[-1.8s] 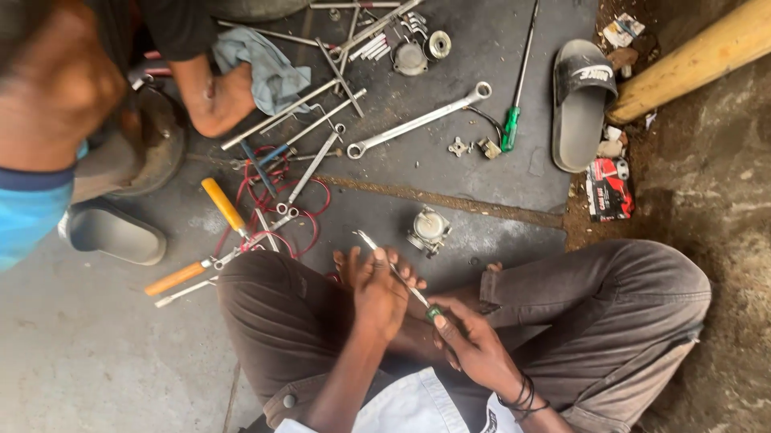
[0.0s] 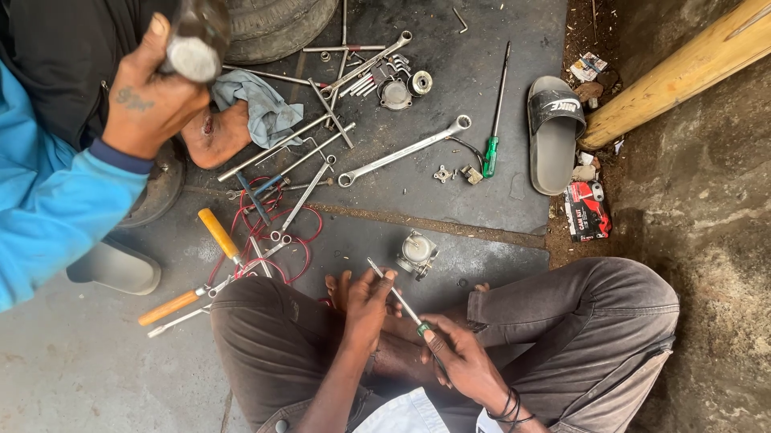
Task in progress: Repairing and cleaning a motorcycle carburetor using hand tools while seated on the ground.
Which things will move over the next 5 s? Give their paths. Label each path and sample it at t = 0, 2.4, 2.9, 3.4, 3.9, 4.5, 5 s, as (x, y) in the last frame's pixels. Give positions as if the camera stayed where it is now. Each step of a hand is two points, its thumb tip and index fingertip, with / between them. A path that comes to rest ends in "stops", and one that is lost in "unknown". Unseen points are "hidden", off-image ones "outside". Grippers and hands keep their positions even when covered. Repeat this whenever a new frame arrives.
short green-handled screwdriver: (413, 316) hidden hidden hidden (436, 271) stops

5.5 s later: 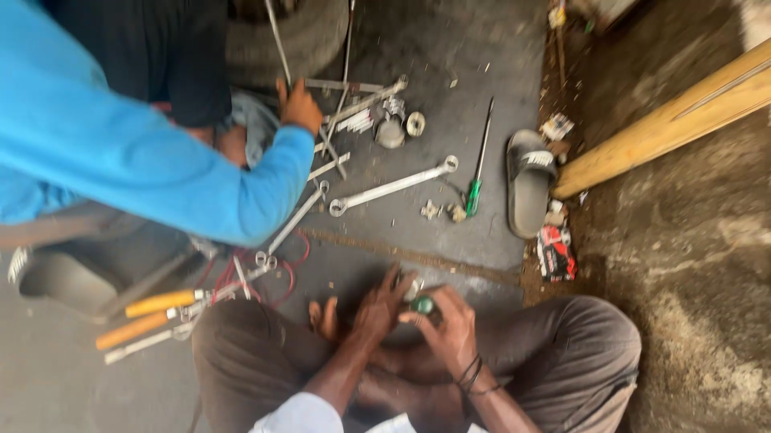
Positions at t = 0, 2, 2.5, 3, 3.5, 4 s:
short green-handled screwdriver: (419, 306) (660, 382) (297, 284) (283, 290) outside (490, 280)
left hand: (405, 308)/(412, 270) (411, 314)/(411, 277) (397, 336)/(396, 311) (409, 352)/(410, 324) (411, 308)/(413, 275) (416, 309)/(416, 274)
right hand: (404, 315)/(420, 297) (633, 372)/(611, 344) (336, 315)/(345, 309) (327, 320)/(343, 320) (748, 97)/outside (522, 297)/(533, 286)

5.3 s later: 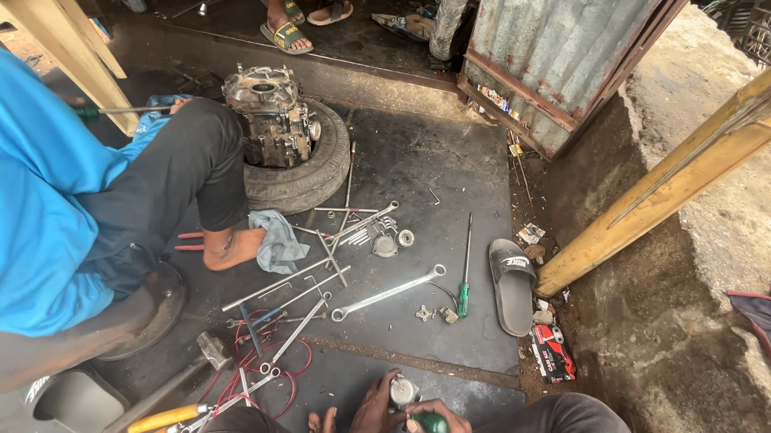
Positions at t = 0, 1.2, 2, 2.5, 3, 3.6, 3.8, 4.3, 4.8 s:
short green-handled screwdriver: (422, 422) (423, 414) (413, 402) (410, 411) (405, 396) (382, 418) (393, 415) (394, 405) (394, 406)
metal carburetor body: (404, 393) (392, 390) (391, 391) (384, 396) (383, 382) (383, 386) (378, 387) (380, 381) (382, 381)
left hand: (407, 416)/(397, 369) (394, 414)/(390, 367) (401, 416)/(389, 364) (390, 410)/(381, 362) stops
right hand: (407, 415)/(414, 408) (408, 412)/(413, 403) (415, 402)/(413, 394) (402, 393)/(409, 395) (395, 387)/(402, 388) (372, 416)/(379, 405) (379, 407)/(388, 402) (385, 403)/(392, 399) (383, 398)/(392, 397)

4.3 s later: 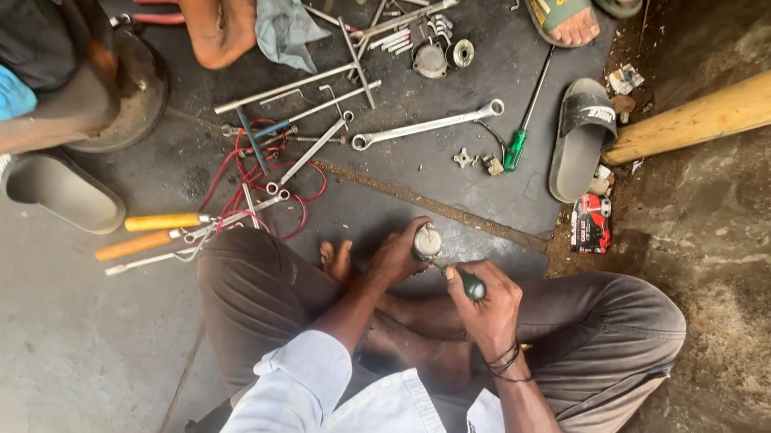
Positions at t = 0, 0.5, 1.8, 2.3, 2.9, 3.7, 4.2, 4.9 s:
short green-handled screwdriver: (460, 278) (460, 278) (462, 271) (455, 271) (425, 260) (427, 237) (419, 240) (432, 242)
metal carburetor body: (428, 243) (430, 244) (428, 240) (429, 240) (414, 231) (406, 227) (405, 228) (414, 223)
left hand: (433, 270)/(428, 219) (434, 270)/(430, 219) (433, 267)/(430, 218) (436, 267)/(431, 217) (424, 249)/(418, 212) (421, 249)/(416, 206) (419, 241)/(414, 204) (425, 249)/(411, 200)
right hand: (450, 274)/(458, 272) (449, 269)/(458, 269) (442, 265)/(461, 266) (437, 264)/(457, 266) (400, 257)/(417, 258) (407, 231)/(427, 242) (395, 248)/(417, 235) (424, 248)/(434, 228)

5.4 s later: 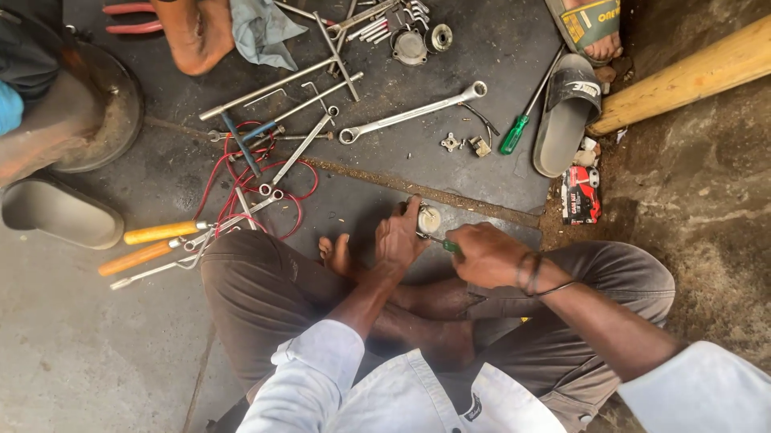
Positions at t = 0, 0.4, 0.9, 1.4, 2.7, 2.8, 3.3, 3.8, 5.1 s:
short green-handled screwdriver: (448, 244) (465, 253) (461, 246) (450, 235) (430, 230) (433, 228) (421, 230) (409, 229) (419, 227)
metal carburetor body: (428, 220) (427, 228) (426, 225) (424, 219) (407, 213) (408, 213) (402, 215) stops
left hand: (428, 243)/(416, 199) (428, 247)/(420, 207) (428, 244)/(415, 205) (427, 239)/(410, 202) (421, 236)/(402, 197) stops
right hand: (458, 256)/(460, 254) (471, 259)/(468, 247) (470, 251)/(461, 239) (471, 253)/(456, 232) (426, 243)/(425, 218) (429, 243)/(429, 217) (412, 243)/(414, 218) (409, 240)/(415, 224) (414, 238)/(415, 231)

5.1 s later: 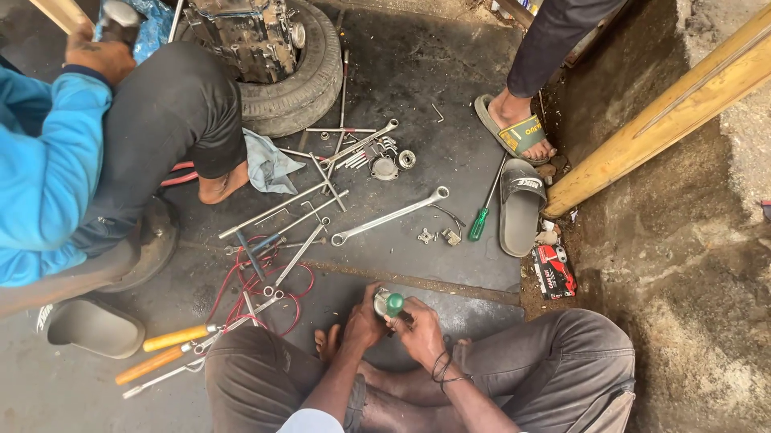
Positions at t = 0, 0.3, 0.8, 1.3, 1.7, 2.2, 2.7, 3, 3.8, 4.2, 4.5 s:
short green-handled screwdriver: (393, 306) (394, 308) (390, 307) (397, 304) (394, 303) (400, 303) (404, 303) (402, 302) (432, 287) stops
metal carburetor body: (382, 302) (384, 301) (385, 298) (385, 299) (384, 296) (385, 298) (386, 298) (386, 297) (400, 308) stops
left hand: (397, 319)/(380, 283) (397, 321)/(380, 283) (397, 318)/(381, 282) (397, 319)/(381, 282) (396, 319)/(379, 281) (400, 318)/(380, 281) (403, 318)/(368, 273) (408, 318)/(369, 278) (407, 328)/(399, 286) stops
right hand: (389, 317)/(390, 310) (391, 317)/(393, 313) (390, 317)/(393, 311) (389, 314)/(395, 306) (389, 314)/(386, 305) (391, 314)/(390, 306) (393, 314)/(392, 308) (394, 314)/(390, 306) (420, 283)/(421, 281) stops

